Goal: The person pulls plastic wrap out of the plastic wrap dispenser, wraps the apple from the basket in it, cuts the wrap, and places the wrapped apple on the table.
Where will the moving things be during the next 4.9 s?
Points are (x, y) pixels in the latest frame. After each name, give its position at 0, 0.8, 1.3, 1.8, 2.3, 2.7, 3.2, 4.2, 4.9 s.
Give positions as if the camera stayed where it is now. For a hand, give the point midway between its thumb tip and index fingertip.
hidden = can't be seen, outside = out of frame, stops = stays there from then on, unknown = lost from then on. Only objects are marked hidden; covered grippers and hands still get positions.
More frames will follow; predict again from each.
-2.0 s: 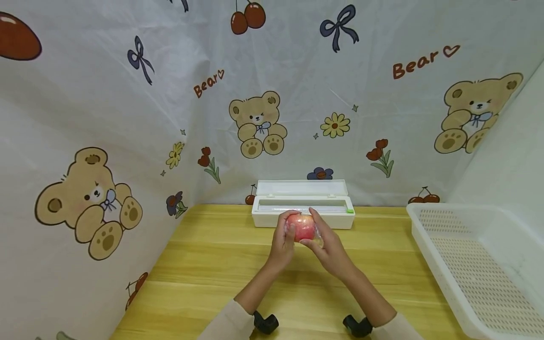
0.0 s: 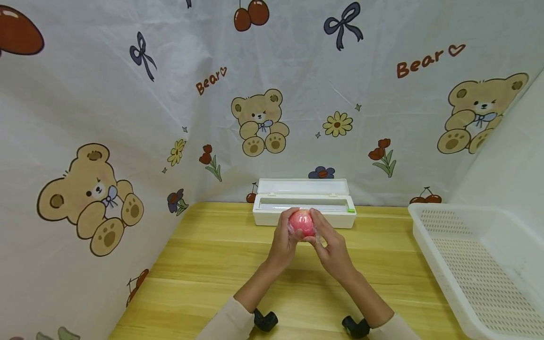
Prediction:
right hand: (313, 227) (321, 220) (319, 220) (319, 217) (319, 219) (317, 221) (319, 217) (315, 218) (315, 223)

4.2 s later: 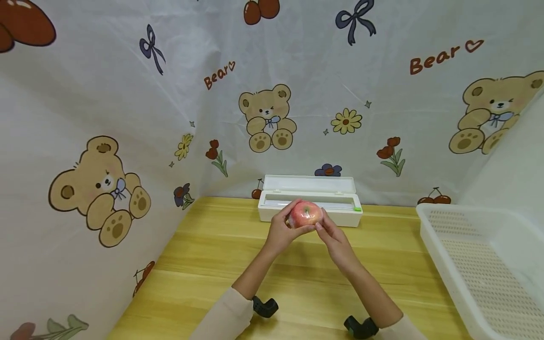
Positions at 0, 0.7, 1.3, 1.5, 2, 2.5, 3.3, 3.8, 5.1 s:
red apple in plastic wrap: (306, 216) (311, 222) (317, 216) (318, 216) (314, 218) (310, 221) stops

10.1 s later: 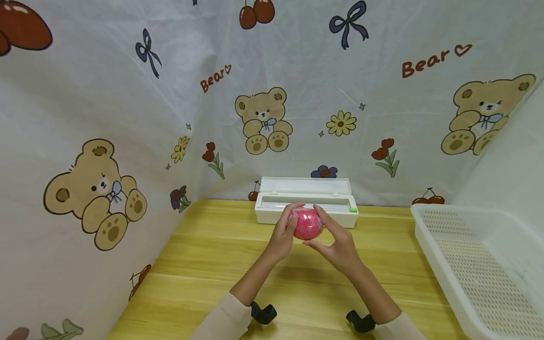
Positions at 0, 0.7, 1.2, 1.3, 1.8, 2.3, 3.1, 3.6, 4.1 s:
left hand: (306, 210) (312, 215) (313, 216) (313, 216) (311, 213) (311, 214) (312, 216) (312, 214) (316, 218)

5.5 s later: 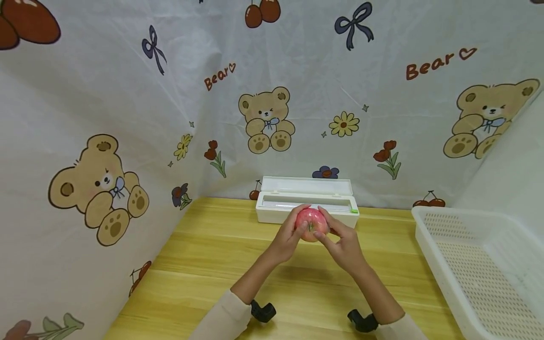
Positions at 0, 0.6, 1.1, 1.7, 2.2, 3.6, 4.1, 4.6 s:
left hand: (314, 214) (305, 208) (308, 210) (311, 213) (309, 213) (306, 214) (300, 207) (306, 211)

